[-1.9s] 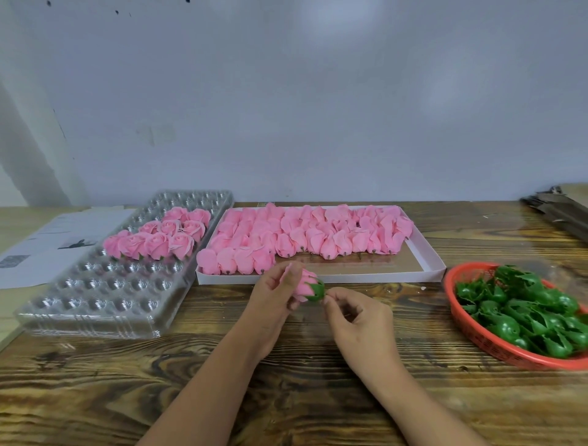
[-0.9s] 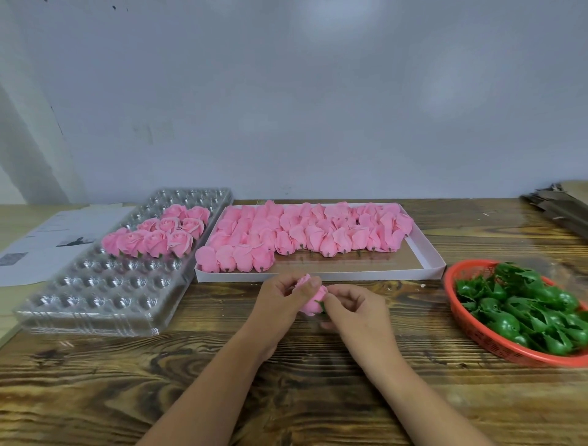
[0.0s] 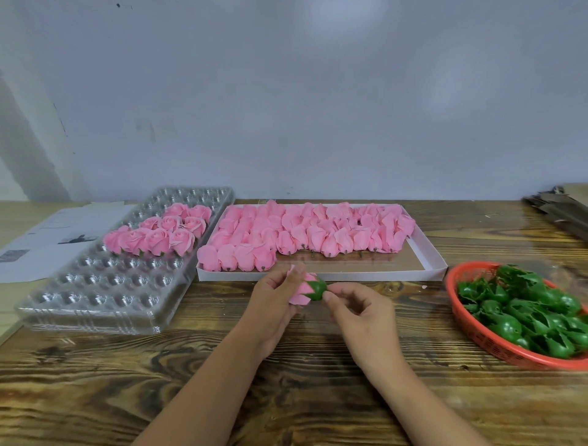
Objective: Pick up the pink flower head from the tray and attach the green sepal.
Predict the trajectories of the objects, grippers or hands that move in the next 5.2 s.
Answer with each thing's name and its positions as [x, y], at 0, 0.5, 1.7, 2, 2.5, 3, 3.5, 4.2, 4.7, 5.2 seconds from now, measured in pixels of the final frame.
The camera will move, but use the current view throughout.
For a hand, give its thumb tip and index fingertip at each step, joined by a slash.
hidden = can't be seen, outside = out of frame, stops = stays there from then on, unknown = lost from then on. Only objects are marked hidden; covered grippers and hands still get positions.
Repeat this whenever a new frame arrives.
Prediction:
pink rose with green sepal: [307, 289] [308, 291] [300, 285] [305, 287] [305, 292] [309, 295] [306, 300] [313, 298] [330, 281] [321, 286]
left hand: [302, 266]/[314, 275] [313, 271]/[323, 280] [335, 291]/[337, 292] [342, 293]/[342, 289] [338, 299]/[335, 289] [342, 301]/[339, 297] [334, 288]/[335, 286] [331, 282]/[334, 264] [349, 314]/[325, 253] [335, 305]/[331, 276]
right hand: [323, 295]/[322, 291] [322, 296]/[319, 289] [311, 312]/[303, 321] [306, 310]/[307, 314] [296, 323]/[299, 322] [301, 315]/[296, 308] [304, 319]/[297, 308] [304, 312]/[298, 307] [312, 299]/[311, 287] [319, 306]/[311, 290]

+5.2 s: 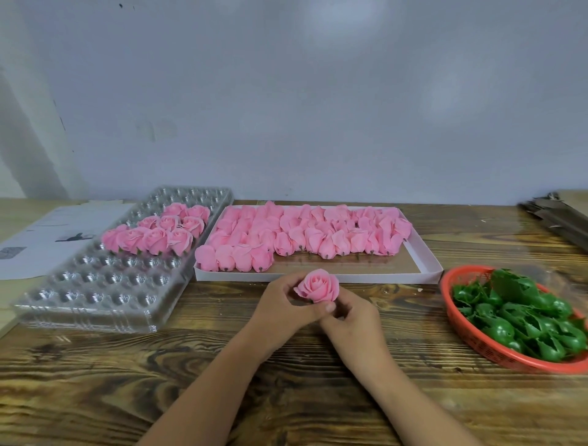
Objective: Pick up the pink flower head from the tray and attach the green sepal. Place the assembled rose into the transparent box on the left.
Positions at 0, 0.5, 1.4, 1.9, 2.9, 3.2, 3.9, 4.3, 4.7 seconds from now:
pink rose with green sepal: [318, 287] [231, 247] [92, 247] [100, 250] stops
left hand: [331, 306]/[327, 277] [251, 257]/[240, 240] [111, 256]/[92, 248] [118, 259]/[103, 261] [117, 268]/[104, 270] [117, 265]/[85, 251] [262, 287]/[259, 291] [264, 292]/[260, 296] [263, 292]/[260, 297]
right hand: [315, 307]/[308, 291] [305, 308]/[320, 276] [323, 309]/[324, 280] [322, 309]/[321, 282] [322, 310]/[319, 284] [322, 308]/[320, 283] [320, 310]/[319, 293] [397, 266]/[399, 263] [406, 249]/[409, 248]

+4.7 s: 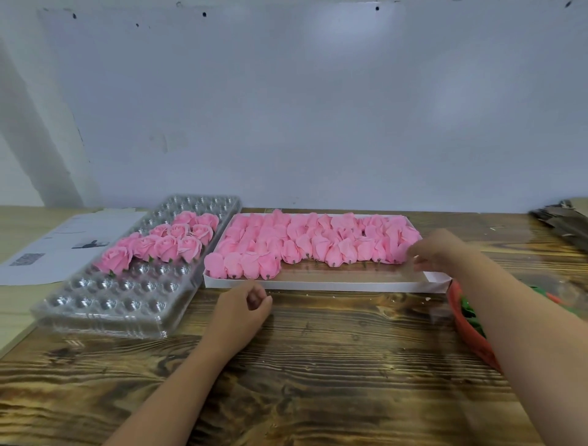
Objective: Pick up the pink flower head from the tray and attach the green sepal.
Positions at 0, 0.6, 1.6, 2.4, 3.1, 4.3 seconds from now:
pink flower head: [401, 252] [392, 251] [384, 251] [401, 249] [407, 255] [410, 250]
pink flower head with loose petal: [390, 251] [390, 251] [390, 251] [382, 252] [390, 263] [400, 263]
left hand: [269, 299]/[266, 304] [267, 295]/[264, 299] [268, 294]/[264, 299] [266, 294]/[263, 300] [267, 294]/[263, 300] [408, 274]/[401, 255]
right hand: [413, 258]/[415, 256] [395, 251]/[403, 250] [387, 246]/[398, 248] [401, 252]/[407, 249] [410, 261]/[416, 257] [413, 256]/[416, 254]

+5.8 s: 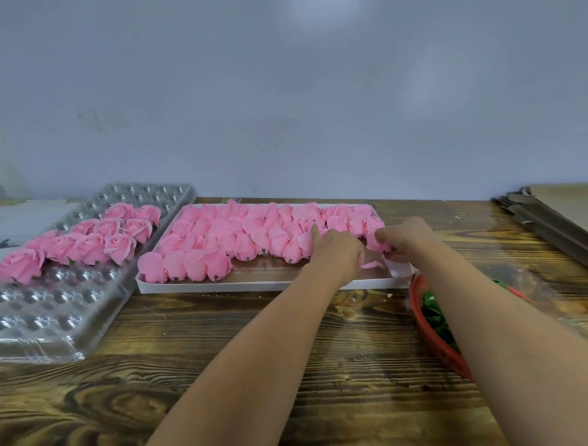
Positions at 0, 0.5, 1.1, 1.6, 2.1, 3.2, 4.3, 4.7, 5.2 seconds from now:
pink flower head: [378, 239] [359, 231] [297, 259] [290, 275] [292, 275] [252, 282] [251, 283] [249, 285] [247, 286]
pink flower head with loose petal: [366, 257] [349, 256] [342, 258] stops
left hand: [355, 261]/[360, 269] [332, 248]/[340, 247] [288, 267]/[286, 261] [285, 277]/[284, 272] [283, 276]/[289, 278] [271, 260]/[290, 268] [265, 255]/[288, 268] [261, 256]/[269, 272] [261, 255]/[273, 270]
right hand: [382, 245]/[385, 245] [366, 239]/[366, 239] [294, 272]/[295, 276] [289, 283]/[283, 275] [289, 283]/[282, 275] [257, 311]/[262, 295] [254, 307]/[266, 287] [263, 306]/[260, 313] [257, 310]/[256, 306]

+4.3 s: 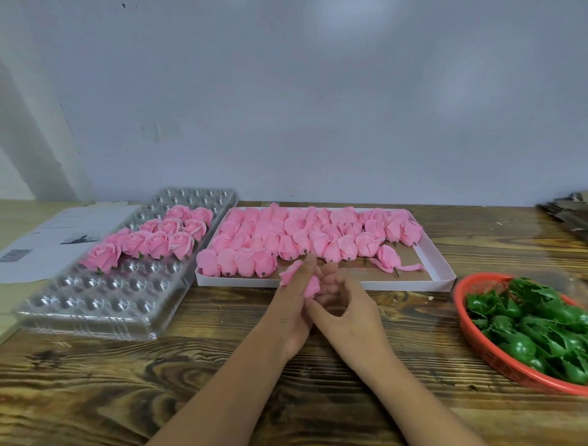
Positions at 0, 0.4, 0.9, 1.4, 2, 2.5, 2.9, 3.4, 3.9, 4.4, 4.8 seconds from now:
pink flower head: [301, 279] [299, 280] [297, 281] [301, 279] [315, 274] [311, 281] [308, 283] [309, 278] [311, 281] [303, 279] [303, 278]
left hand: [315, 253]/[335, 266] [310, 254]/[318, 269] [311, 254]/[320, 268] [316, 256]/[338, 262] [341, 267]/[348, 265] [343, 279]/[351, 286] [334, 271]/[331, 261] [334, 268]/[327, 250] [341, 277]/[349, 278] [337, 263]/[348, 275] [330, 260]/[347, 272]
right hand: [304, 300]/[316, 283] [311, 301]/[308, 306] [306, 303]/[305, 300] [308, 293]/[307, 277] [326, 279]/[310, 274] [320, 289]/[302, 292] [317, 287]/[303, 294] [318, 284]/[306, 290] [319, 286]/[303, 289] [315, 279]/[300, 295] [310, 287]/[300, 299]

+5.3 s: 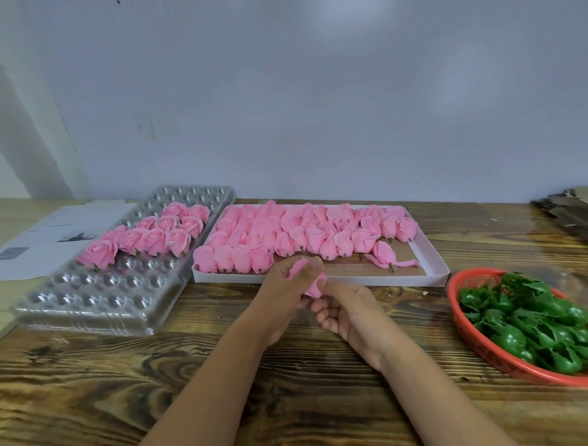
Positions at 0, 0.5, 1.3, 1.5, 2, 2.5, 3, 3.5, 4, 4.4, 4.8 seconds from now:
green plastic sepal: hidden hidden hidden hidden hidden hidden hidden [467, 298] [489, 277] [482, 270] hidden
left hand: [325, 258]/[325, 281] [318, 260]/[323, 274] [309, 265]/[308, 279] [301, 261]/[304, 275] [297, 262]/[297, 276] [300, 264]/[300, 279] [301, 264]/[301, 278] [300, 264]/[301, 277] stops
right hand: [312, 281]/[303, 299] [312, 284]/[308, 302] [313, 285]/[309, 304] [323, 265]/[306, 306] [469, 281]/[467, 285] [468, 290]/[469, 283] [480, 297]/[480, 314] [474, 298]/[477, 316] [488, 256]/[498, 281] [471, 233]/[461, 261] [336, 314]/[349, 318]

